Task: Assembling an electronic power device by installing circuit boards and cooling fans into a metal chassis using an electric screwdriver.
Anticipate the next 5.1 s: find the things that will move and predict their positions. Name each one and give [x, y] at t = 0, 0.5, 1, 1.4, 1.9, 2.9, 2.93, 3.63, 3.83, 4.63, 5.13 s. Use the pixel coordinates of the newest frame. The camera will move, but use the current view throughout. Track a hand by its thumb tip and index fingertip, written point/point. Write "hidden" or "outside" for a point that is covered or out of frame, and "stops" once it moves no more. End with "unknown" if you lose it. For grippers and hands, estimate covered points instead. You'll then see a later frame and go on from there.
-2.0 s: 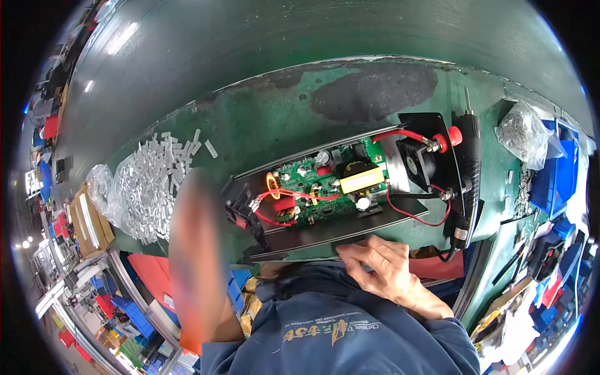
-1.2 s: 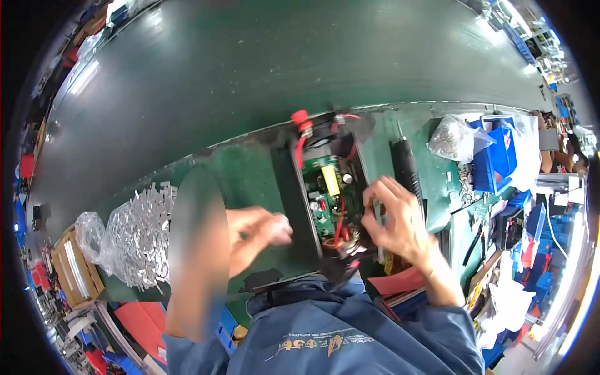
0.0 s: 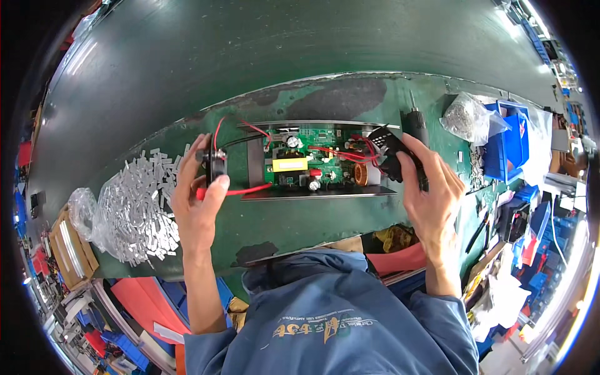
black electric screwdriver: [418, 141] [418, 141] [418, 141] [418, 141] [418, 141] [418, 141] [418, 141] [418, 141] [418, 141] [387, 242] [361, 257]
metal tweezers: hidden [183, 232] [202, 222] [182, 229] [180, 234] [152, 246] [151, 244] [263, 203] [275, 196] [322, 192] [327, 206]
small metal clamp plate: hidden hidden hidden hidden hidden [173, 183] [188, 185] [323, 199] [330, 192] [348, 173] [356, 185]
left hand: [218, 181]/[205, 144] [192, 221]/[183, 205] [204, 222]/[198, 218] [180, 228]/[178, 222] [188, 226]/[189, 217] [152, 237]/[163, 225] [152, 237]/[161, 225] [279, 207]/[271, 189] [290, 202]/[283, 187] [330, 190]/[332, 179] [338, 201]/[341, 190]
right hand: [404, 158]/[406, 136] [369, 203]/[356, 192] [379, 192]/[372, 182] [390, 183]/[387, 168] [185, 160]/[180, 155] [169, 182]/[166, 178] [183, 185]/[179, 181] [341, 197]/[328, 192] [357, 193]/[347, 183] [367, 280]/[375, 263] [368, 286]/[359, 267]

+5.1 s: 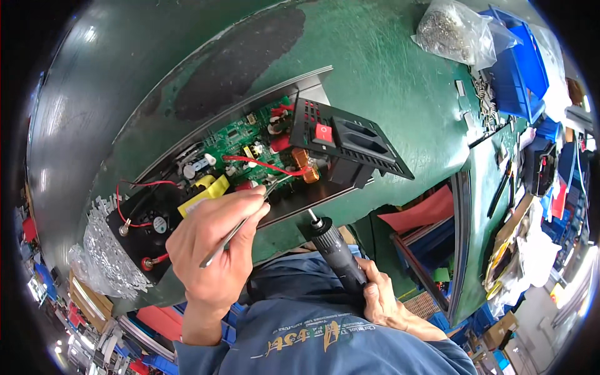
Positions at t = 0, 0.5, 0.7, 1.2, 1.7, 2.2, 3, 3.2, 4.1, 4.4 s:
open black inverter chassis with circuit board: [244, 169] [244, 169] [244, 169] [244, 169] [244, 169] [241, 165] [226, 165] [230, 153] [230, 169] [230, 169]
black electric screwdriver: [339, 258] [338, 256] [338, 262] [343, 264] [336, 265] [334, 267] [375, 251] [425, 205] [389, 76] [389, 76]
metal tweezers: [236, 228] [246, 228] [247, 230] [249, 227] [201, 313] [285, 244] [272, 254] [303, 209] [313, 204] [313, 215]
small metal clamp plate: [281, 180] [285, 184] [285, 183] [288, 184] [291, 187] [291, 187] hidden hidden hidden hidden
left hand: [264, 209]/[250, 199] [265, 213]/[257, 201] [262, 211]/[257, 203] [267, 213]/[255, 203] [244, 244]/[240, 226] [262, 228]/[274, 194] [254, 225]/[256, 202] [288, 201]/[284, 179] [297, 198]/[295, 177] [307, 204]/[296, 189]
right hand: [359, 287]/[348, 260] [355, 286]/[347, 260] [364, 282]/[334, 270] [377, 263]/[323, 288] [354, 295]/[322, 276] [366, 283]/[324, 275] [401, 266]/[364, 245] [415, 247]/[412, 210] unknown

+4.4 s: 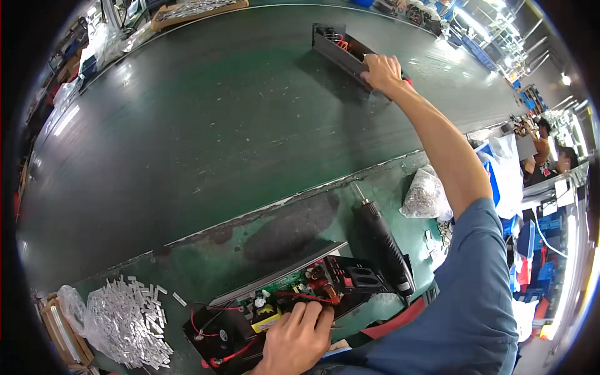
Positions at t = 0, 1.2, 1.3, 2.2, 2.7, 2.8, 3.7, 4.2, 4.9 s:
open black inverter chassis with circuit board: [279, 300] [279, 300] [279, 300] [267, 298] [266, 298] [265, 298] [260, 298] stops
open black inverter chassis with circuit board: [356, 60] [366, 165] stops
metal tweezers: [335, 327] [295, 372] [372, 336] [317, 316] [318, 313] [319, 312] [322, 303] outside outside
left hand: [331, 321]/[324, 312] outside/[314, 320] [315, 351]/[289, 315] [278, 339]/[277, 330] [273, 340]/[272, 334] [273, 341]/[272, 335] [275, 342]/[272, 331] outside/[204, 374] outside
right hand: [363, 76]/[366, 66] [318, 354]/[305, 344] [328, 336]/[321, 326] [312, 311]/[300, 302] [305, 316]/[293, 302] [304, 317]/[292, 302] [294, 318]/[283, 308] [176, 356]/[167, 338] [180, 294]/[180, 284]

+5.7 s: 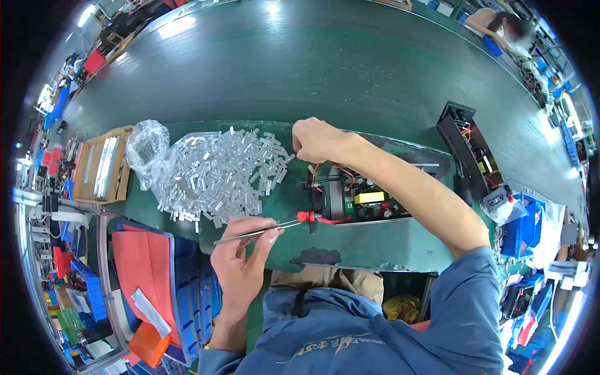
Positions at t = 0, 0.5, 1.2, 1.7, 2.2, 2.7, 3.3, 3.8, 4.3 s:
black electric screwdriver: [464, 192] [464, 192] [464, 192] [464, 192] [448, 257] [387, 274] [387, 276] [393, 274] [380, 281]
metal tweezers: [255, 233] [257, 233] [357, 210] [374, 219] [374, 227] [367, 214] [372, 220] [373, 223] hidden
small metal clamp plate: hidden hidden [408, 218] [410, 207] [408, 206] [408, 212] [407, 208] [405, 207] hidden
left hand: [266, 233]/[265, 223] [267, 231]/[265, 222] [367, 218]/[363, 204] [383, 220]/[386, 211] [379, 223]/[389, 214] [374, 216]/[380, 208] [376, 221]/[385, 211] [378, 222]/[386, 215] [398, 219]/[386, 207]
right hand: [303, 160]/[303, 150] [302, 160]/[306, 155] [405, 222]/[396, 215] [457, 245]/[465, 235] [409, 308]/[426, 293] [373, 312]/[376, 294] [380, 310]/[368, 299] [400, 298]/[356, 306] [366, 320]/[354, 310]

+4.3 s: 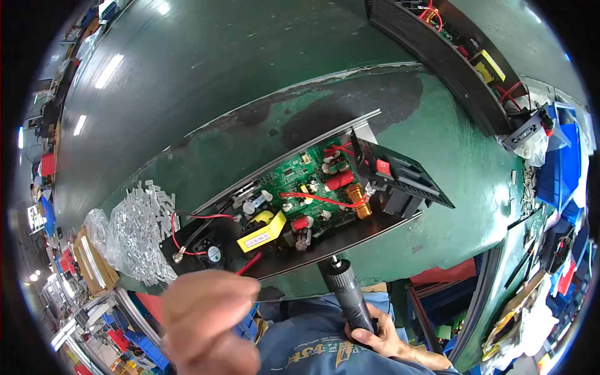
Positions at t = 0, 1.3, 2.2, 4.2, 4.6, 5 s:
open black inverter chassis with circuit board: [292, 202] [302, 194] stops
black electric screwdriver: [350, 298] [355, 294] [460, 230] [464, 207] stops
metal tweezers: hidden [330, 267] [179, 283] [163, 302] [223, 278] [257, 270]
left hand: [235, 339]/[251, 281] [313, 252]/[328, 226] [187, 262]/[187, 256] [133, 308]/[162, 284] [232, 284]/[216, 263] [270, 281]/[268, 255]
right hand: [349, 333]/[343, 313] [384, 304]/[343, 303] [450, 268]/[467, 249] [537, 135]/[536, 126] [522, 219]/[519, 210] [339, 266]/[337, 256]

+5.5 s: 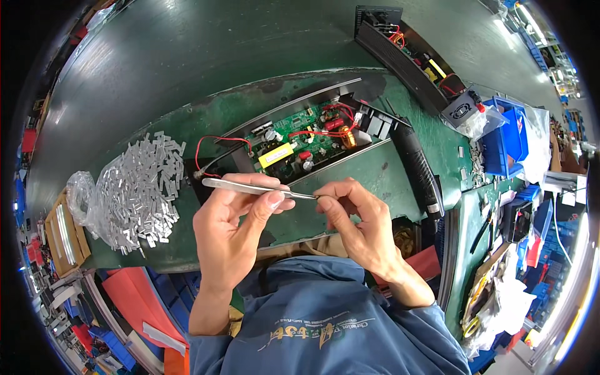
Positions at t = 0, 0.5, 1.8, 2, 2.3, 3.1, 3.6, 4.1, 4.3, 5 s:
black electric screwdriver: [419, 169] [419, 169] [321, 258] [320, 259] [319, 260] [323, 260] [324, 264] [323, 262] [322, 263] [332, 256]
metal tweezers: [259, 189] [252, 189] [259, 199] [256, 201] [254, 201] [256, 201] [256, 200] [259, 205] [261, 208] [253, 196]
small metal clamp plate: [318, 197] [283, 176] [281, 176] [280, 176] [281, 176] [283, 177] [282, 180] [281, 180] hidden hidden
left hand: [273, 196]/[269, 180] [265, 187]/[262, 179] [271, 192]/[269, 180] [270, 193]/[269, 181] [269, 191]/[267, 180] [273, 190]/[268, 180] [271, 194]/[270, 183] [271, 196]/[271, 184] [272, 197]/[273, 186] [269, 190]/[268, 183]
right hand: [322, 203]/[317, 195] [427, 192]/[447, 174] [349, 269]/[323, 265] [351, 266]/[318, 271] [350, 265]/[316, 274] [355, 257]/[316, 270] [353, 255]/[309, 276] [354, 262]/[316, 273] [349, 266]/[318, 270] [357, 265]/[334, 260]

